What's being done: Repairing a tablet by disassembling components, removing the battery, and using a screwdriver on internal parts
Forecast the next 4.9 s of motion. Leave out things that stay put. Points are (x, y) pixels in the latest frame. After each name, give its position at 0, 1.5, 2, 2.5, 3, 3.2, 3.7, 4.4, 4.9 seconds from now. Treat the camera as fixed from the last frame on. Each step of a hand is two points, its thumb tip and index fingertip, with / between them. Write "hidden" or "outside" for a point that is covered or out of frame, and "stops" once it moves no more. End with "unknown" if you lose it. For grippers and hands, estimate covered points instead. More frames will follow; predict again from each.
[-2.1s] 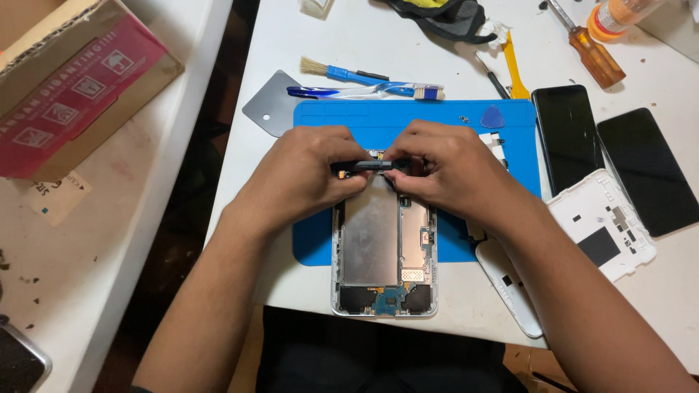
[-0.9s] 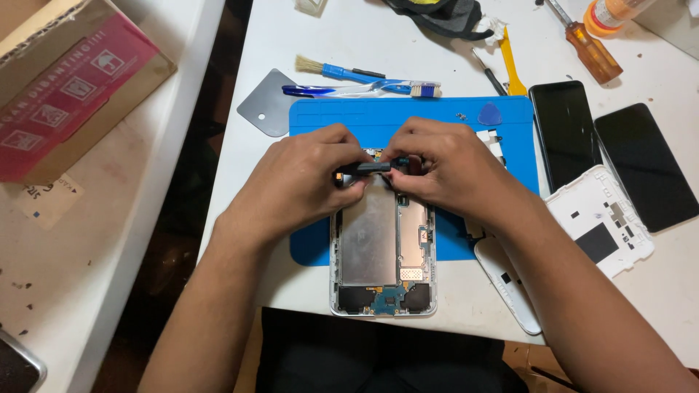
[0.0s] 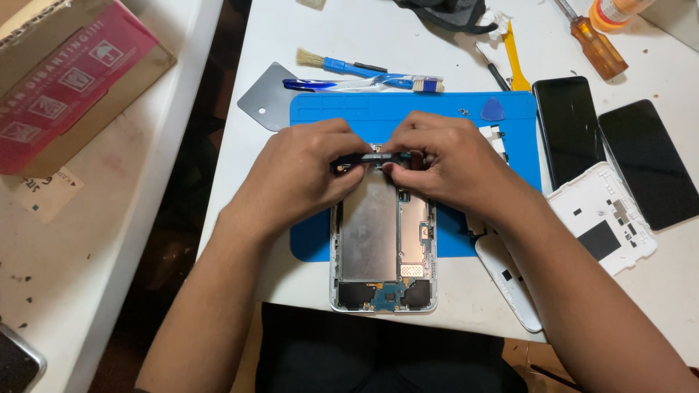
black precision screwdriver: (369, 157) (375, 177) (360, 157) (352, 150) (345, 143) (350, 153) stops
left hand: (360, 168)/(366, 158) (366, 188)/(365, 165) (357, 178)/(359, 160) (353, 162)/(360, 154) (341, 157)/(351, 145) (346, 165)/(348, 160) (350, 161)/(342, 161) (354, 163)/(341, 162) (353, 160)/(344, 157)
right hand: (389, 166)/(378, 157) (388, 166)/(383, 163) (389, 168)/(379, 162) (386, 174)/(379, 161) (408, 156)/(381, 154) (430, 139)/(396, 136) (411, 151)/(398, 150) (436, 121)/(422, 115) (430, 115)/(420, 111)

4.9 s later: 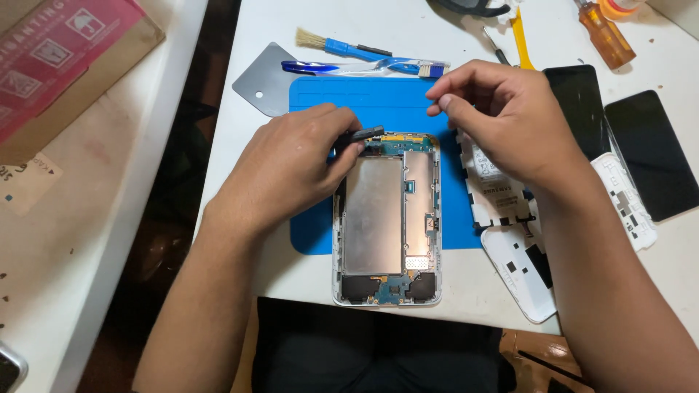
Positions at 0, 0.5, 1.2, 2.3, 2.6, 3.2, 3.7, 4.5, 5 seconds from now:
black precision screwdriver: (357, 135) (359, 132) (354, 128) (427, 71) (427, 73) (411, 62) (404, 58) (393, 57) (375, 40)
left hand: (359, 147)/(349, 145) (365, 148)/(356, 132) (361, 157)/(364, 113) (436, 69)/(417, 62) (438, 71)/(420, 62) (416, 50)/(400, 44) (411, 47)/(394, 38) (408, 52)/(388, 48) (391, 29)/(368, 27)
right hand: (440, 101)/(430, 97) (395, 170)/(388, 155) (483, 121)/(486, 117) (495, 130)/(489, 94) (496, 130)/(490, 92) (464, 111)/(461, 86) (463, 100)/(457, 89) (452, 101)/(447, 88) (440, 111)/(438, 97)

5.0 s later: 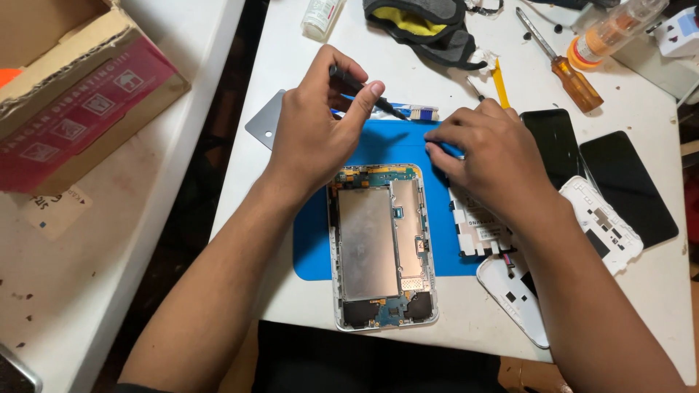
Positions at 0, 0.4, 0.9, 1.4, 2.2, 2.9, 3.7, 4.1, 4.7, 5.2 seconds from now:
black precision screwdriver: (368, 94) (365, 93) (389, 115) (391, 113) (383, 103) (385, 103) (387, 104) (383, 97) (349, 66) (373, 88)
tiny silver screw: hidden hidden hidden (430, 140) (433, 125) (432, 128) (428, 134) (419, 137) (404, 114) (411, 138)
left hand: (381, 86)/(362, 84) (381, 86)/(364, 81) (407, 117)/(388, 111) (406, 112)/(387, 109) (397, 102)/(378, 93) (401, 112)/(379, 97) (403, 113)/(392, 98) (397, 105)/(384, 81) (367, 66)/(336, 41) (388, 90)/(365, 49)
right hand: (429, 150)/(427, 137) (434, 154)/(428, 140) (433, 151)/(431, 132) (432, 142)/(430, 133) (435, 130)/(435, 123) (435, 128)/(434, 126) (429, 135)/(427, 129) (443, 128)/(432, 117) (573, 60)/(560, 54) (420, 189)/(413, 165)

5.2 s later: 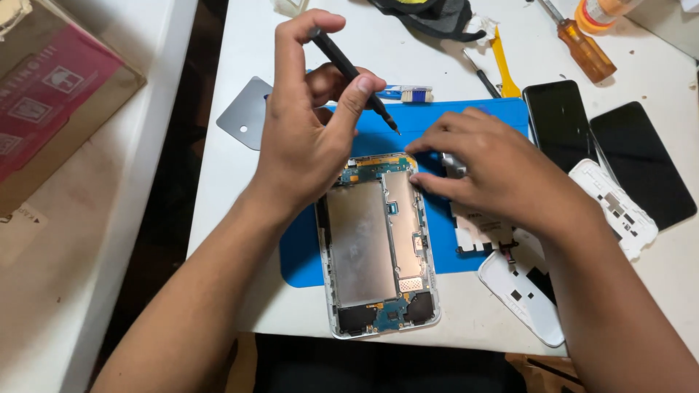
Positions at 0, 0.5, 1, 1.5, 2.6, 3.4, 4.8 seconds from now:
black precision screwdriver: (353, 76) (329, 52) (368, 77) (358, 71) (400, 99) (388, 93) (385, 90)
tiny silver screw: (400, 133) (374, 108) hidden hidden hidden hidden hidden
left hand: (370, 79)/(339, 30) (343, 50)/outside (381, 89)/(367, 39) (375, 84)/(347, 25) (411, 117)/(408, 59) (400, 108)/(392, 52) (397, 110)/(390, 53)
right hand: (414, 184)/(406, 157) (414, 192)/(406, 151) (418, 202)/(410, 157) (419, 196)/(403, 152) (415, 192)/(414, 157) (416, 168)/(413, 155) (424, 188)/(406, 148)

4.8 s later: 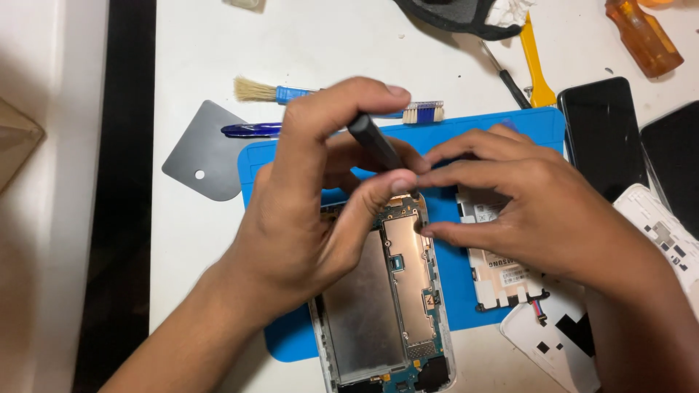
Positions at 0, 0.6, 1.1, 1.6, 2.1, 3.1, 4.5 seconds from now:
black precision screwdriver: (383, 151) (423, 191) (421, 187) (428, 188) hidden hidden (465, 207)
left hand: (401, 173)/(389, 100) (431, 206)/(441, 149) (427, 203)/(440, 148) (429, 211)/(447, 135) (432, 224)/(469, 196) (469, 239)/(526, 227) (469, 238)/(475, 207)
right hand: (434, 233)/(410, 184) (430, 230)/(434, 210) (436, 232)/(430, 204) (445, 216)/(433, 196) (430, 232)/(414, 210) (412, 220)/(413, 193) (442, 228)/(474, 189)

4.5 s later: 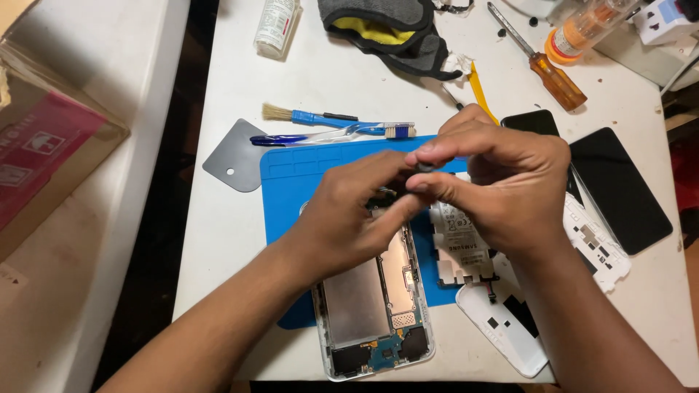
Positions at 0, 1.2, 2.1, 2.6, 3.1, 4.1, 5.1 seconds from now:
left hand: (427, 197)/(429, 174) (421, 197)/(429, 176) (428, 193)/(426, 189) (424, 196)/(424, 175) (415, 186)/(429, 164) (444, 212)/(436, 170) (426, 191)/(429, 167)
right hand: (405, 184)/(423, 153) (420, 179)/(417, 149) (396, 187)/(433, 159) (392, 192)/(435, 166) (436, 168)/(412, 143) (402, 184)/(429, 159) (417, 178)/(448, 147)

